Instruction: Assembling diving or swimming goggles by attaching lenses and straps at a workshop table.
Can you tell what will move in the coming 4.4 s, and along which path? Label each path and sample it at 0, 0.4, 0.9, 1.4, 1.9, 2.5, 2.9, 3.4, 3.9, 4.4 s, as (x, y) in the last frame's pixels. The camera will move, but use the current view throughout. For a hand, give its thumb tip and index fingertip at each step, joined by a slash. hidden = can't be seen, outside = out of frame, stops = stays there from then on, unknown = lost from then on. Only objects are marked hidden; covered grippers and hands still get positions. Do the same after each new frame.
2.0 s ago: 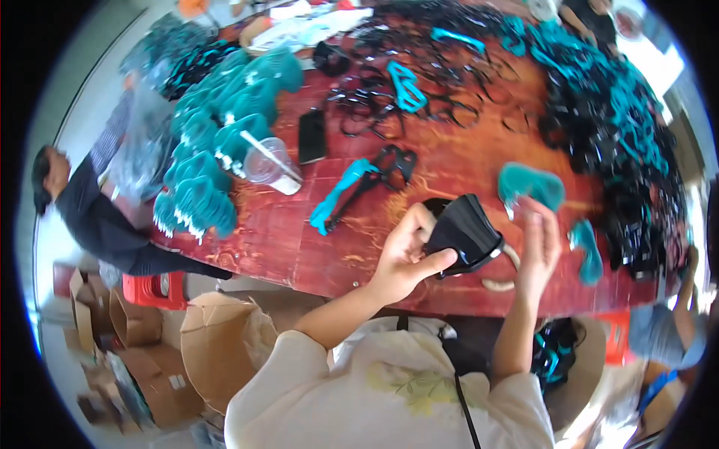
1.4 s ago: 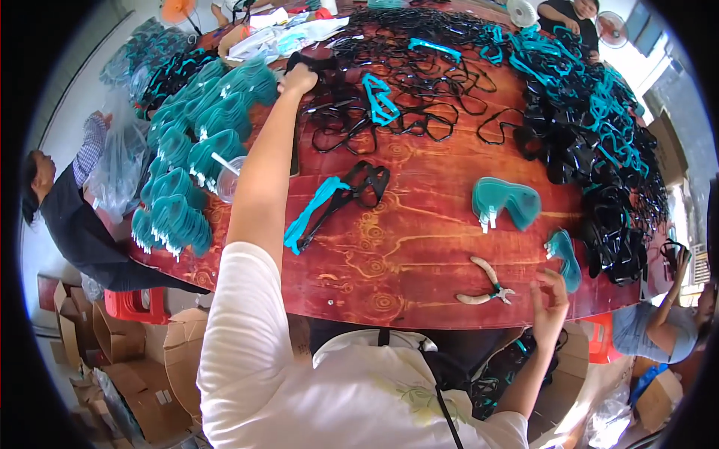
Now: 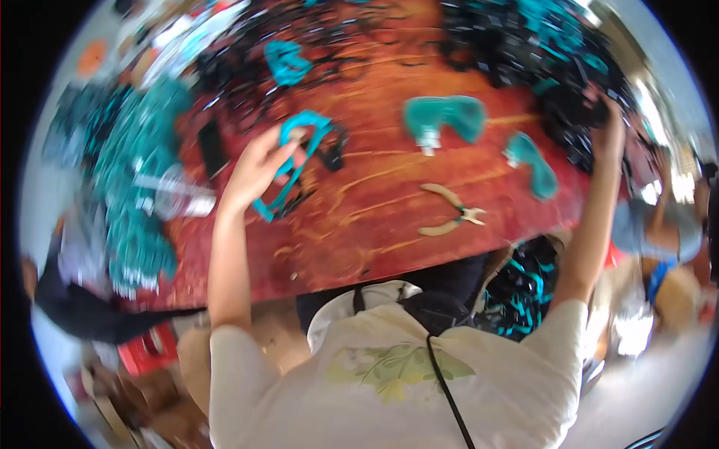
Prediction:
teal mask frame with black strap: (292, 164) (232, 146) (308, 206) (309, 217) (300, 221) (300, 221) (300, 221) (300, 221) (327, 216) (314, 219)
black rubber mask skirt: (575, 109) (509, 90) (357, 214) (352, 243) (351, 243) (342, 250) (326, 238) (297, 220) (273, 123) (301, 198)
left hand: (294, 143)/(301, 137) (237, 111)/(249, 106) (336, 229)/(337, 198) (298, 229)/(309, 212) (336, 242)/(326, 227) (303, 259)/(290, 261) (274, 265)/(270, 271) (309, 249)/(299, 255) (304, 225)/(292, 226) (290, 221)/(275, 212)
right hand: (598, 99)/(592, 89) (545, 59)/(526, 63) (369, 243)/(360, 235) (358, 280)/(343, 267) (388, 241)/(397, 207) (388, 257)/(377, 225) (411, 224)/(352, 236) (323, 249)/(318, 231) (298, 155)/(284, 133) (339, 228)/(314, 203)

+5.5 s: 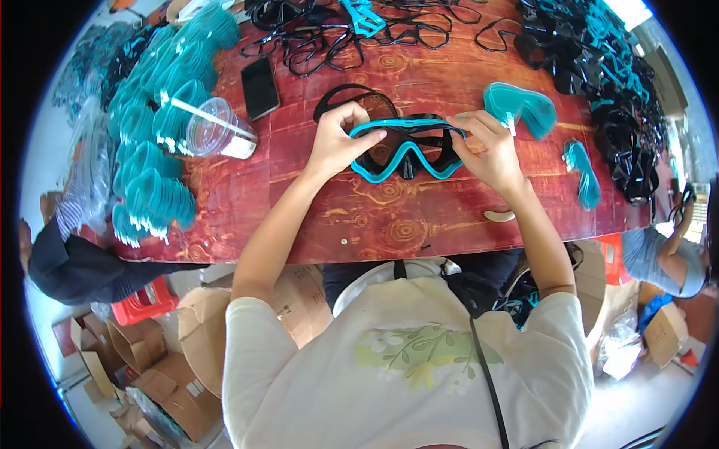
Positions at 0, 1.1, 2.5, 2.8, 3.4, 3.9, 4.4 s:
teal mask frame with black strap: (407, 146) (408, 152) (410, 154) (410, 155) (409, 151) (409, 153) (418, 168)
black rubber mask skirt: (409, 144) (408, 147) (412, 152) (410, 152) (410, 148) (411, 151) (418, 164)
left hand: (380, 135)/(362, 133) (374, 138)/(379, 117) (380, 144)/(376, 133) (381, 139)/(375, 132) (381, 142)/(373, 125) (380, 193)/(379, 173) (394, 209)/(389, 198)
right hand: (456, 134)/(451, 120) (425, 138)/(430, 122) (452, 133)/(444, 116) (453, 134)/(446, 121) (454, 131)/(455, 121) (447, 181)/(444, 158) (454, 197)/(454, 179)

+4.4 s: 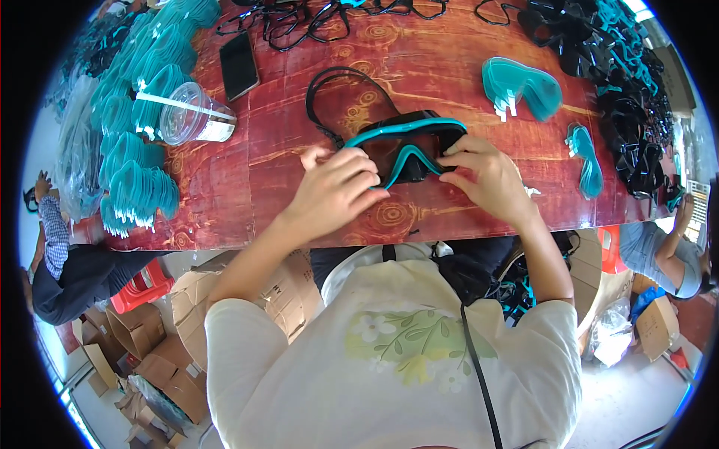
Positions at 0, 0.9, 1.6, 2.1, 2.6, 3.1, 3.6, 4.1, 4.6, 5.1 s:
teal mask frame with black strap: (407, 146) (408, 137) (410, 132) (403, 133) (402, 136) (396, 122) (390, 120) stops
black rubber mask skirt: (408, 141) (410, 132) (412, 130) (404, 131) (403, 133) (398, 117) stops
clear teal-tinted mask lens: (521, 82) (521, 82) (521, 82) (521, 82) (521, 82) (521, 82) (521, 82) (517, 81) (527, 74) (457, 111)
thin black lens retaining rim: (413, 7) (413, 7) (413, 7) (413, 7) (413, 7) outside (410, 22) stops
left hand: (379, 191)/(374, 180) (399, 171)/(400, 147) (357, 137)/(357, 105) (389, 125)/(386, 103) (393, 125)/(387, 111) (376, 117)/(370, 86) (315, 167)/(304, 151) (337, 166)/(327, 149) (351, 157)/(340, 137) (422, 109)/(375, 70)
right hand: (446, 179)/(446, 160) (427, 155)/(422, 134) (463, 129)/(457, 107) (429, 127)/(429, 106) (414, 128)/(427, 117) (429, 25)/(432, 14) (510, 67)/(511, 46) (533, 95)/(534, 59) (540, 91)/(550, 49) (469, 142)/(491, 74)

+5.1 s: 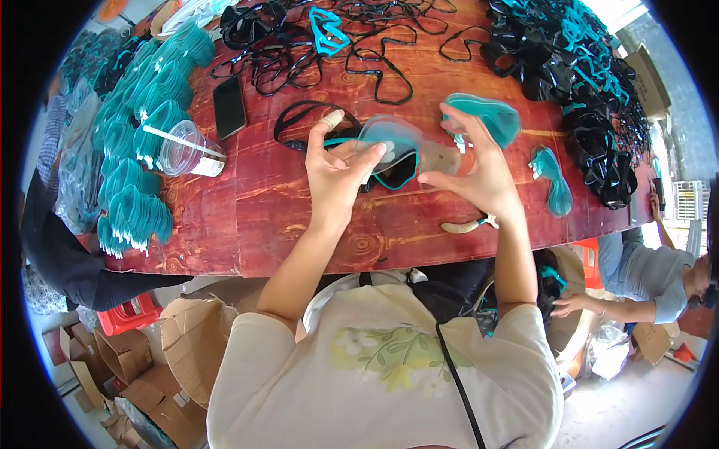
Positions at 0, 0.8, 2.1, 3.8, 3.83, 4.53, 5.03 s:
black rubber mask skirt: (380, 168) (380, 168) (380, 168) (380, 168) (380, 168) (354, 154) (368, 152)
clear teal-tinted mask lens: (409, 147) (402, 200) (393, 214) (340, 173) (340, 174) (335, 169) (352, 164)
left hand: (381, 149)/(343, 116) (353, 190)/(344, 181) (357, 212)/(332, 189) (327, 185)/(312, 160) (327, 185)/(313, 160) (330, 182)/(299, 147) (345, 169)/(321, 139)
right hand: (425, 174)/(441, 111) (402, 186)/(400, 164) (391, 205)/(392, 184) (351, 180)/(343, 170) (351, 179)/(344, 169) (358, 171)/(334, 142) (365, 168)/(351, 121)

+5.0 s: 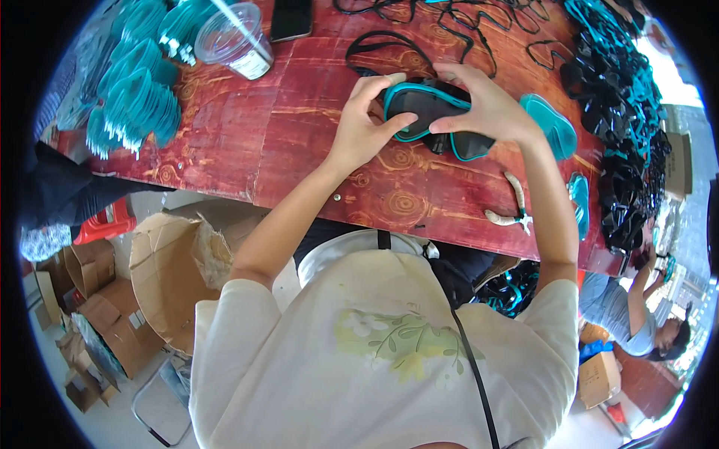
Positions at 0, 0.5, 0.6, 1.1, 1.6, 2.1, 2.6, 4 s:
teal mask frame with black strap: (439, 118) (438, 122) (440, 123) (440, 133) (441, 130) (439, 127) (438, 124) (471, 100)
black rubber mask skirt: (440, 112) (439, 117) (442, 118) (441, 127) (444, 125) (443, 122) (441, 119) (473, 106)
clear teal-tinted mask lens: (439, 119) (441, 123) (443, 123) (444, 134) (446, 132) (443, 128) (445, 121) (477, 97)
left hand: (414, 120)/(399, 80) (409, 123)/(400, 78) (413, 127)/(405, 80) (418, 143)/(417, 96) (421, 135)/(415, 93) (417, 114)/(408, 92) (415, 110)/(407, 88) (461, 74)/(424, 81)
right hand: (436, 128)/(436, 75) (439, 134)/(430, 114) (442, 135)/(428, 113) (442, 151)/(439, 129) (439, 138)/(427, 116) (444, 126)/(443, 90) (473, 130)/(478, 113) (497, 113)/(492, 84)

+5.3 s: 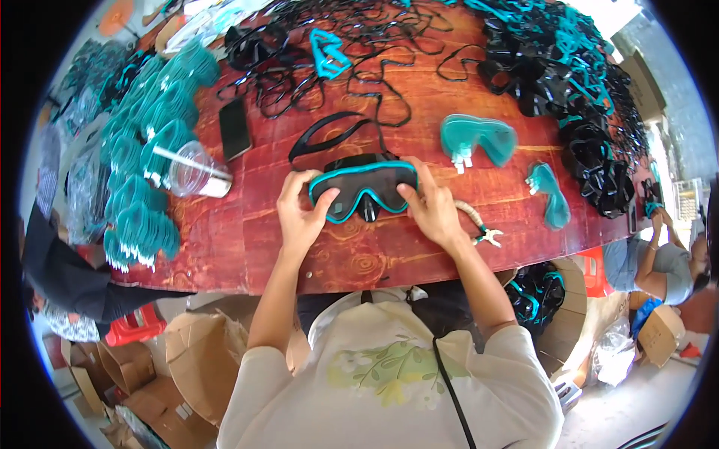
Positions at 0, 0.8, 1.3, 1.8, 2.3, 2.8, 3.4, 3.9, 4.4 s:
teal mask frame with black strap: (364, 189) (372, 200) (372, 200) (372, 200) (368, 203) (367, 203) (378, 208) (379, 205) (377, 210)
black rubber mask skirt: (364, 183) (371, 193) (371, 193) (371, 193) (368, 196) (366, 197) (376, 202) (377, 199) (377, 207)
clear teal-tinted mask lens: (364, 186) (372, 198) (372, 198) (372, 198) (369, 202) (368, 204) (379, 211) (379, 207) (376, 217)
thin black lens retaining rim: (380, 86) (390, 82) (409, 243) (360, 228) (361, 206) (359, 205) (369, 213) (372, 213) (378, 220)
left hand: (334, 190)/(320, 179) (310, 217)/(285, 202) (375, 248)/(388, 218) (327, 233)/(338, 225) (353, 211)/(320, 177) (361, 212)/(340, 183) (366, 214)/(349, 190) (369, 215)/(350, 186) (353, 205)/(347, 193)
right hand: (401, 188)/(409, 159) (403, 93)/(408, 74) (425, 262)/(441, 231) (383, 209)/(382, 196) (391, 195)/(386, 182) (387, 198)/(386, 184) (391, 203)/(386, 186) (393, 203)/(389, 185) (392, 212)/(392, 194)

